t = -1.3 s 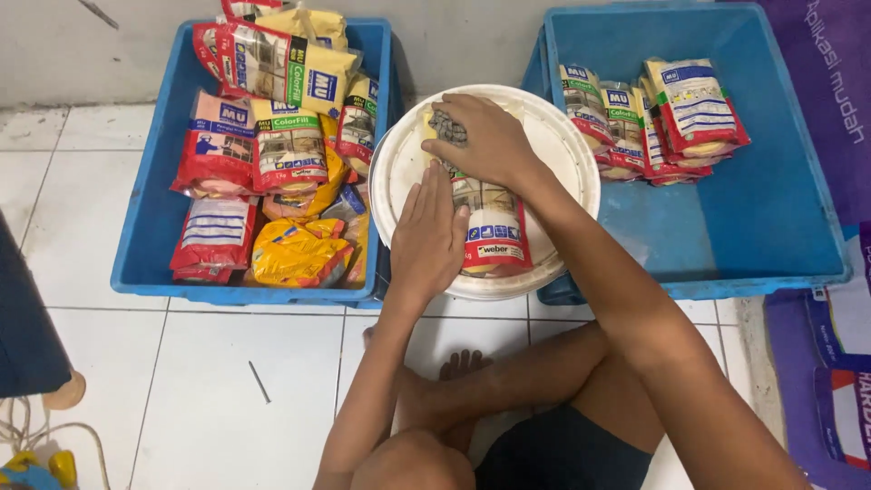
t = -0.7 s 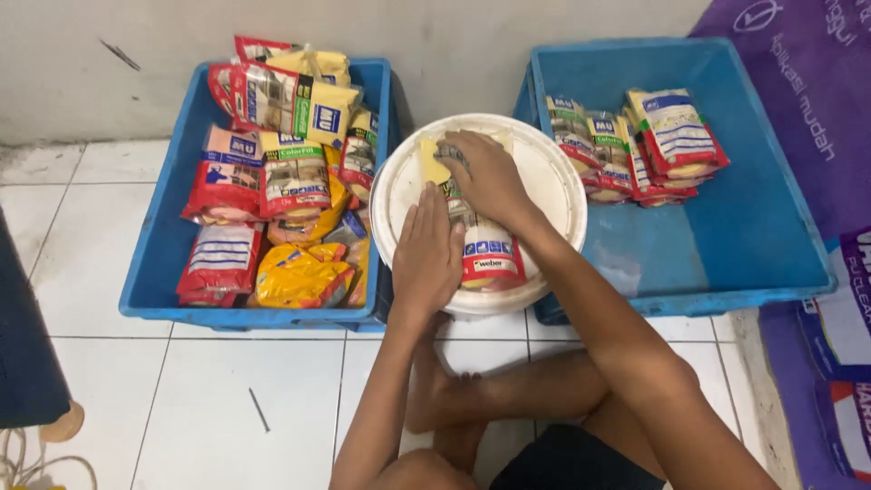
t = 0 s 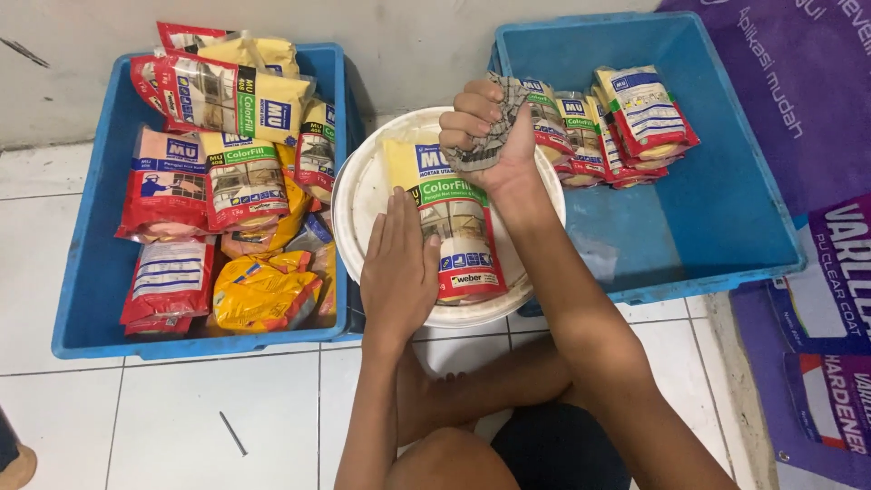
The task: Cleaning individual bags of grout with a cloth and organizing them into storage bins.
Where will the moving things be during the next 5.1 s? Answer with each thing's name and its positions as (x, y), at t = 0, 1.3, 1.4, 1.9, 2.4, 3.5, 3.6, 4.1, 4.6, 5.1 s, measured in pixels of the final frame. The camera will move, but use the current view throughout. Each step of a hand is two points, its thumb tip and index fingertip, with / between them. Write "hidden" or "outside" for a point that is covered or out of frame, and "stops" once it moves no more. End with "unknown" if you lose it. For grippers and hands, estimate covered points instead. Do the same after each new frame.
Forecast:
grey patterned cloth: (495, 125) (497, 125) (499, 127) (500, 122) (412, 157) (393, 143) (396, 149) (437, 269) (395, 159) (447, 295)
left hand: (434, 238)/(411, 195) (434, 237)/(411, 196) (433, 237)/(412, 195) (435, 238)/(413, 195) (434, 235)/(411, 197) (432, 238)/(398, 193) (429, 238)/(393, 191) (387, 245)/(379, 188) (416, 249)/(399, 190) (391, 252)/(406, 187)
right hand: (497, 82)/(502, 104) (502, 81)/(504, 119) (514, 81)/(509, 117) (493, 79)/(500, 123) (402, 164)/(394, 139) (384, 147)/(389, 126) (392, 156)/(391, 131) (433, 293)/(414, 265) (399, 173)/(391, 137) (444, 310)/(419, 295)

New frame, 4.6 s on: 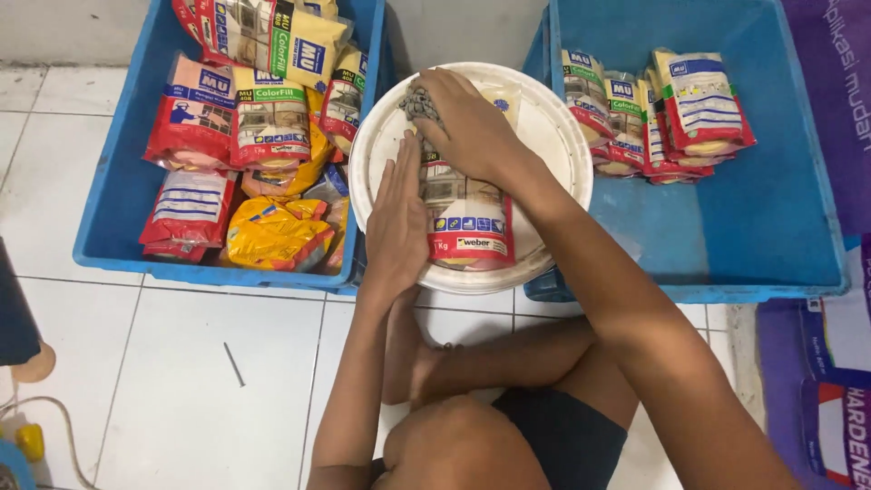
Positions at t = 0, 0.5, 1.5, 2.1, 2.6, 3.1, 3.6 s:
grey patterned cloth: (419, 106) (449, 251) (489, 174) (477, 186) (500, 178) (511, 292) (486, 267)
yellow ColorFill grout bag: (465, 191) (465, 191) (465, 191) (465, 191) (465, 191) (462, 174) (466, 161)
left hand: (422, 195)/(416, 136) (395, 193)/(424, 134) (451, 192)/(446, 148) (451, 194)/(445, 149) (452, 197)/(446, 152) (484, 270)/(470, 195) (489, 216)/(476, 225)
right hand: (420, 121)/(418, 82) (443, 265)/(421, 247) (472, 188)/(490, 142) (470, 196)/(488, 154) (485, 193)/(498, 147) (511, 314)/(520, 285) (499, 290)/(488, 264)

